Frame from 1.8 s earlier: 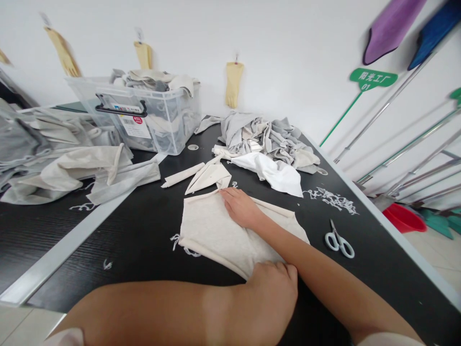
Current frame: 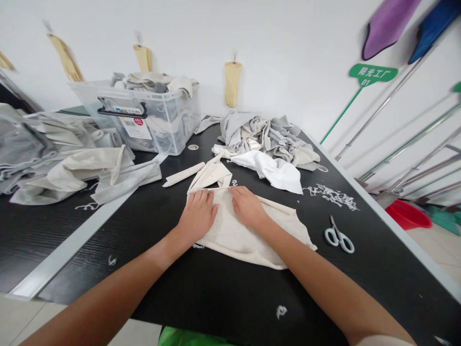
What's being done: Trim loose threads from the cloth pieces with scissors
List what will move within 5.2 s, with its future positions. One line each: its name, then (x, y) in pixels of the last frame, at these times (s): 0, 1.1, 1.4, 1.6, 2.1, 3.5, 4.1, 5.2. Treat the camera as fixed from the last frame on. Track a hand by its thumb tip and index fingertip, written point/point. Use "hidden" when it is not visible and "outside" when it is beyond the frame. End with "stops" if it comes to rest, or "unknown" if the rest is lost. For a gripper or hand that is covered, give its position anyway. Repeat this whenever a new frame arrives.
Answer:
cream cloth piece: (241, 231) (239, 221) (240, 220) (240, 218) (239, 218) (250, 228) (252, 228) (253, 225)
left hand: (217, 205)/(214, 192) (218, 205)/(213, 191) (218, 204)/(216, 192) (216, 202)/(213, 190) (210, 199)/(206, 195) (270, 186)/(270, 185) (276, 187)/(275, 187) (280, 187)/(279, 189)
right hand: (234, 197)/(228, 190) (264, 195)/(261, 193) (263, 196)/(263, 188) (265, 195)/(265, 190) (265, 195)/(271, 186) (275, 198)/(271, 190) (279, 196)/(273, 193) (283, 190)/(282, 188)

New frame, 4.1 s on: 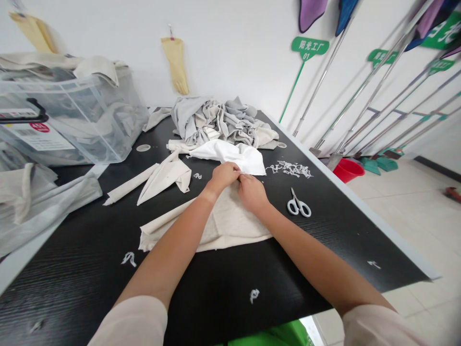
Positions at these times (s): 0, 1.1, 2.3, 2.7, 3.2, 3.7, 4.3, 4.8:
grey-handled scissors: (297, 204) (297, 204) (297, 204) (297, 204) (295, 203) (295, 204) (284, 185) (261, 178)
right hand: (243, 182)/(237, 180) (245, 175)/(245, 172) (251, 171)/(247, 173) (260, 169)/(257, 171) (299, 203)/(306, 201) (297, 209)/(306, 211) (285, 186)/(282, 192) (258, 181)/(259, 186)

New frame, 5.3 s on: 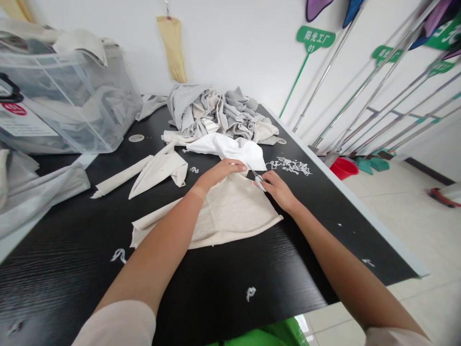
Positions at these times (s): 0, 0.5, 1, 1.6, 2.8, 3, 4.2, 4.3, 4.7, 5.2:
cream cloth piece: (219, 212) (219, 212) (219, 212) (220, 212) (220, 212) (220, 212) (220, 213) (220, 213) (218, 212) (210, 207)
grey-handled scissors: (257, 178) (256, 179) (256, 179) (254, 179) (265, 171) (260, 173) (260, 171) (261, 171) (273, 170) (294, 168)
left hand: (248, 169)/(249, 171) (247, 169)/(248, 171) (247, 170)/(248, 172) (248, 171)/(247, 174) (250, 169)/(250, 172) (250, 168)/(250, 172) (253, 170)/(247, 177) (254, 169)/(243, 177) (234, 160)/(237, 155) (278, 219)/(273, 216)
right hand: (257, 180)/(264, 188) (256, 182)/(263, 188) (255, 183)/(263, 189) (253, 184)/(261, 190) (262, 173)/(263, 184) (258, 176)/(258, 182) (258, 177)/(258, 178) (258, 176)/(258, 178) (269, 170)/(267, 177) (287, 163)/(283, 174)

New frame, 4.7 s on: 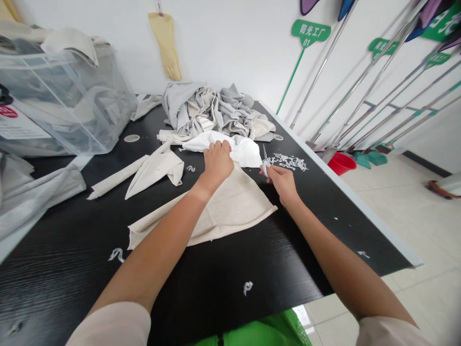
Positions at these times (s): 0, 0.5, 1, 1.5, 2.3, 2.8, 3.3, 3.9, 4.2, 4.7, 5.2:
cream cloth piece: (215, 210) (206, 205) (206, 211) (209, 211) (211, 218) (212, 219) (213, 220) (190, 215) (207, 222) (204, 217) (197, 217)
grey-handled scissors: (266, 165) (285, 162) (301, 157) (300, 221) (303, 230) (297, 233) (293, 240) (272, 201) (240, 179) (241, 178) (233, 174)
left hand: (230, 157)/(232, 152) (274, 214)/(269, 211) (275, 222)/(276, 222) (270, 234)/(275, 234) (273, 249)/(274, 251) (274, 255)/(277, 258) (276, 260)/(279, 261) (248, 210)/(258, 208) (237, 186)/(239, 184) (228, 184)/(231, 183) (229, 174)/(230, 188)
right hand: (264, 166)/(262, 173) (282, 159)/(279, 170) (294, 157)/(289, 172) (296, 224)/(285, 227) (297, 236)/(285, 239) (294, 238)/(282, 242) (288, 246)/(283, 257) (269, 208)/(263, 216) (243, 188)/(243, 194) (240, 183)/(240, 187) (235, 181)/(236, 183)

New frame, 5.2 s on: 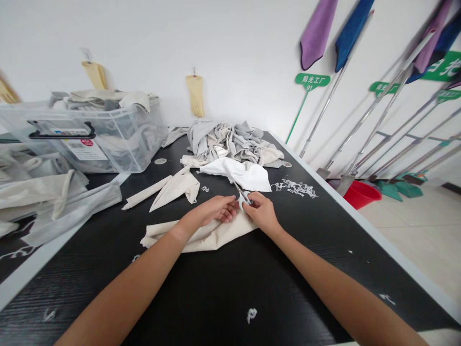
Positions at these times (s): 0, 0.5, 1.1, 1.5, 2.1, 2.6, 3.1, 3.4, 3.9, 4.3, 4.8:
cream cloth piece: (207, 234) (207, 236) (213, 212) (275, 245) (234, 237) (232, 239) (229, 232) stops
grey-handled scissors: (241, 196) (239, 200) (275, 186) (273, 185) (254, 191) (234, 192) (224, 186) (222, 189) (224, 190) (222, 190) (216, 195)
left hand: (238, 196)/(238, 209) (241, 205)/(240, 207) (257, 169)/(255, 179) (220, 93)/(219, 118) (201, 190)/(205, 191) (213, 193)/(210, 196) (213, 191)/(213, 193) (215, 195)/(216, 196) (217, 195)/(217, 199) (212, 189)/(212, 194) (208, 186)/(212, 192)
right hand: (243, 203)/(244, 205) (242, 206)/(242, 208) (271, 187)/(267, 192) (268, 188)/(261, 192) (251, 194)/(248, 199) (228, 195)/(227, 202) (218, 190)/(221, 195) (219, 193)/(219, 196) (221, 192)/(220, 195) (218, 193)/(219, 201) (216, 198)/(225, 209)

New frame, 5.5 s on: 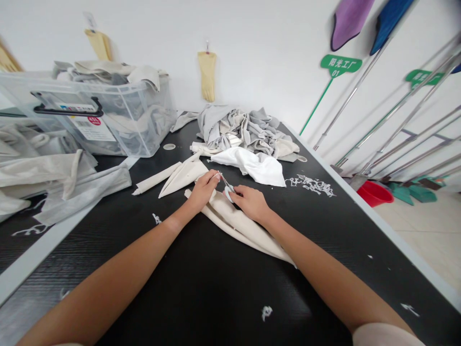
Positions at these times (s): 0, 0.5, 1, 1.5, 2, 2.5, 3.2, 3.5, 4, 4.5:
grey-handled scissors: (229, 188) (229, 189) (229, 190) (229, 189) (228, 189) (229, 188) (229, 190) (230, 190) (231, 188) (238, 179)
right hand: (226, 192)/(235, 202) (227, 193)/(237, 202) (226, 195)/(237, 204) (227, 191)/(238, 205) (225, 192)/(235, 203) (227, 191)/(237, 203) (228, 194)/(239, 205) (228, 195)/(240, 204) (230, 189)/(243, 202) (234, 180)/(233, 189)

